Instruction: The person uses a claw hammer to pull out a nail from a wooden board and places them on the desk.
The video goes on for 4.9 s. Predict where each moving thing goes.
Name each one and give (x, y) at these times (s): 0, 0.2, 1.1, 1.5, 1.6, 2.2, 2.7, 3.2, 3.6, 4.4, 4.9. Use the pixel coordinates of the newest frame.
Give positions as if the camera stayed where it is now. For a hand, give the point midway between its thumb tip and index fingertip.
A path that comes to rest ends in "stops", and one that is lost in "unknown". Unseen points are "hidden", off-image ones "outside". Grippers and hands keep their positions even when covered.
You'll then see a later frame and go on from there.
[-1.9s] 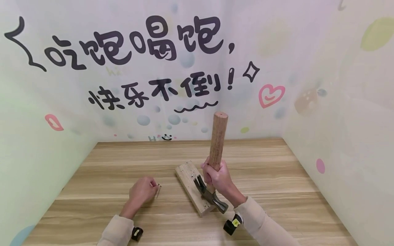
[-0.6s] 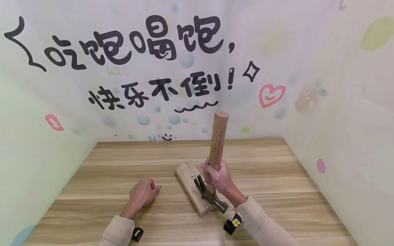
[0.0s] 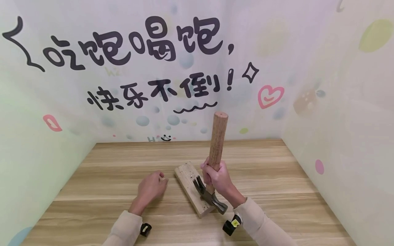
claw hammer with wooden handle: (214, 164) (214, 164) (206, 161) (193, 154) (191, 153) (183, 151) (184, 149) (187, 150) (191, 150) (199, 154) (201, 156)
left hand: (165, 178) (168, 175) (181, 166) stops
right hand: (203, 169) (203, 169) (195, 165) (188, 162) (186, 161) (177, 156) (176, 154) (180, 154) (182, 155) (189, 158) (191, 159)

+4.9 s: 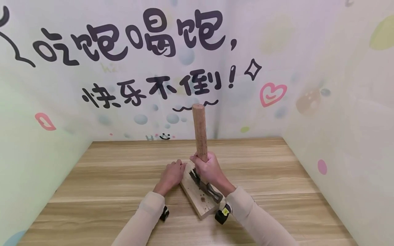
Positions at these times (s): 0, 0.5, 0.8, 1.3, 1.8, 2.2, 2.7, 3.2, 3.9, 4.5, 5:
claw hammer with wooden handle: (202, 156) (205, 158) (207, 158) (210, 155) (213, 155) (214, 156) (215, 156) (212, 157) (213, 158) (214, 162) (214, 162)
thin metal nail: (195, 176) (195, 176) (195, 175) (196, 174) (197, 176) (197, 177) (195, 179) (191, 179) (189, 180) (176, 175) (161, 180)
left hand: (183, 165) (183, 166) (183, 166) (183, 165) (180, 165) (182, 169) (192, 177) (194, 183) (192, 183) (179, 175) (163, 178)
right hand: (191, 160) (193, 161) (195, 161) (199, 159) (202, 160) (203, 160) (203, 161) (201, 163) (202, 163) (203, 167) (204, 166)

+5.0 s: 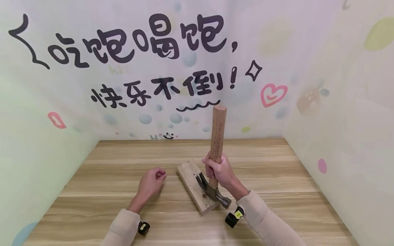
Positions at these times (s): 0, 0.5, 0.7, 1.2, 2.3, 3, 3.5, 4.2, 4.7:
claw hammer with wooden handle: (215, 159) (216, 159) (215, 158) (214, 157) (214, 158) (230, 159) (244, 162) (250, 165) (249, 163)
thin metal nail: (164, 176) (156, 185) (155, 187) (154, 188) hidden (155, 188) stops
left hand: (166, 175) (156, 183) (155, 184) (156, 185) (162, 176) (187, 163) stops
right hand: (205, 163) (205, 163) (204, 163) (204, 163) (204, 165) (219, 161) (234, 163) (240, 166) (240, 161)

